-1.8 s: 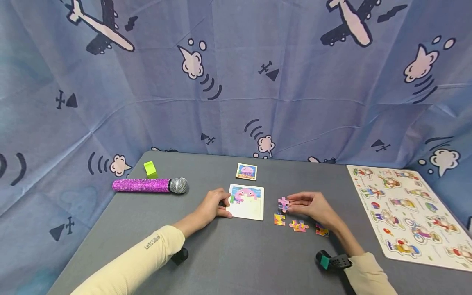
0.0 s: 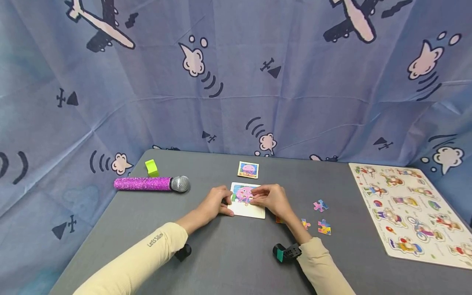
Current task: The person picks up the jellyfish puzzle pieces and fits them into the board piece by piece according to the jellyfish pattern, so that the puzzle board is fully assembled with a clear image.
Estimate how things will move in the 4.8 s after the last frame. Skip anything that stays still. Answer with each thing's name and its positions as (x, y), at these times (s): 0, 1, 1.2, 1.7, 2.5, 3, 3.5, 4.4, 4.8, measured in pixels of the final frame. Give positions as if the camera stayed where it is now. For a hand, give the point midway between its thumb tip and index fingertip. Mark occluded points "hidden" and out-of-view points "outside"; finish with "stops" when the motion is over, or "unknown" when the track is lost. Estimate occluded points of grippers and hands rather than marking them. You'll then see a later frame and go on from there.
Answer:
right hand: (259, 197) (259, 197) (257, 197) (256, 197) (276, 190) (296, 189) (316, 192) (333, 201) (332, 201)

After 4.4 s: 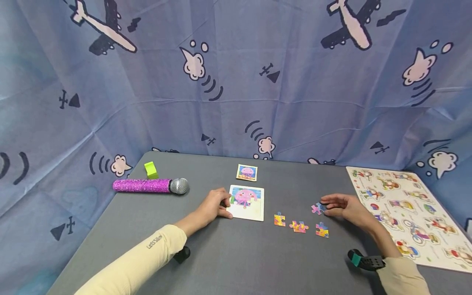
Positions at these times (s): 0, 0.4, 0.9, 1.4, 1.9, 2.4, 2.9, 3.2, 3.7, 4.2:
pink and blue jigsaw piece: (319, 208) (319, 209) (317, 208) (321, 207) (321, 207) (314, 206) (311, 205) (309, 203) (292, 202) (277, 199)
right hand: (330, 204) (329, 204) (329, 205) (334, 205) (335, 206) (327, 206) (324, 206) (322, 203) (305, 202) (289, 199)

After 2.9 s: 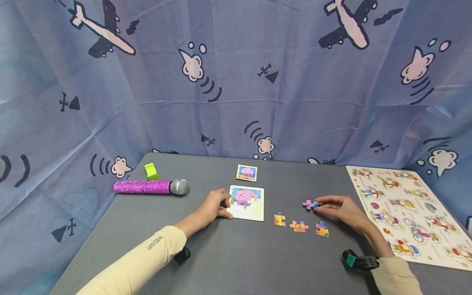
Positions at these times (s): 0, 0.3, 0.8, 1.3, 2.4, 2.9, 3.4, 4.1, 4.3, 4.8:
pink and blue jigsaw piece: (310, 204) (309, 202) (292, 202) (276, 199) (254, 201) stops
right hand: (324, 205) (321, 203) (305, 202) (289, 199) (266, 202) (266, 203) (267, 202) (282, 204) (290, 211) (290, 220)

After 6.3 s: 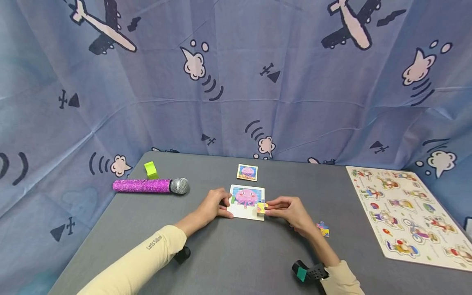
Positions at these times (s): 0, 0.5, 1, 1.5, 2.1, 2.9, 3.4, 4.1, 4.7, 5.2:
yellow corner jigsaw piece: (262, 208) (249, 207) (237, 208) stops
orange and pink jigsaw piece: (294, 228) (294, 228) (294, 228) (294, 228) (294, 228) (297, 226) (298, 226) (299, 224) (298, 222) (284, 216)
right hand: (274, 209) (260, 207) (248, 208) (246, 209) (246, 207) (277, 204) (308, 222) (310, 222) (310, 222) (296, 216)

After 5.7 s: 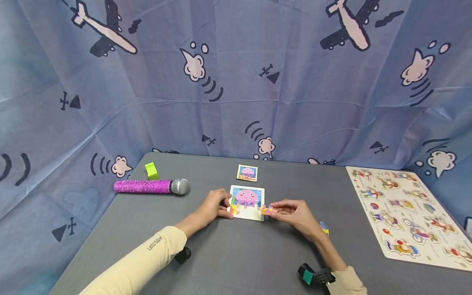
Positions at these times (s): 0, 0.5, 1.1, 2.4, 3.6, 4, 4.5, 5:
orange and pink jigsaw piece: (266, 211) (250, 209) (246, 209) stops
purple, blue and yellow corner jigsaw piece: (324, 229) (324, 229) (324, 229) (324, 229) (323, 230) (323, 227) (318, 223) (298, 215)
right hand: (279, 211) (262, 209) (256, 210) (264, 204) (333, 230) (334, 229) (330, 223) (308, 216)

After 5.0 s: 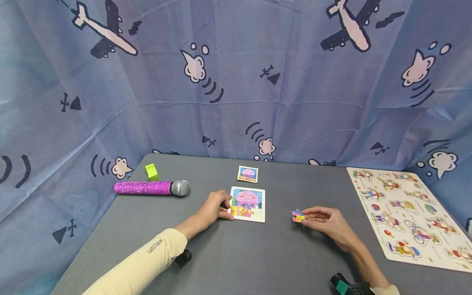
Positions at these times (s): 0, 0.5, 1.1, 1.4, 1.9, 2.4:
purple, blue and yellow corner jigsaw piece: (299, 216) (276, 211) (259, 211) stops
right hand: (309, 218) (288, 212) (272, 211) (269, 213) stops

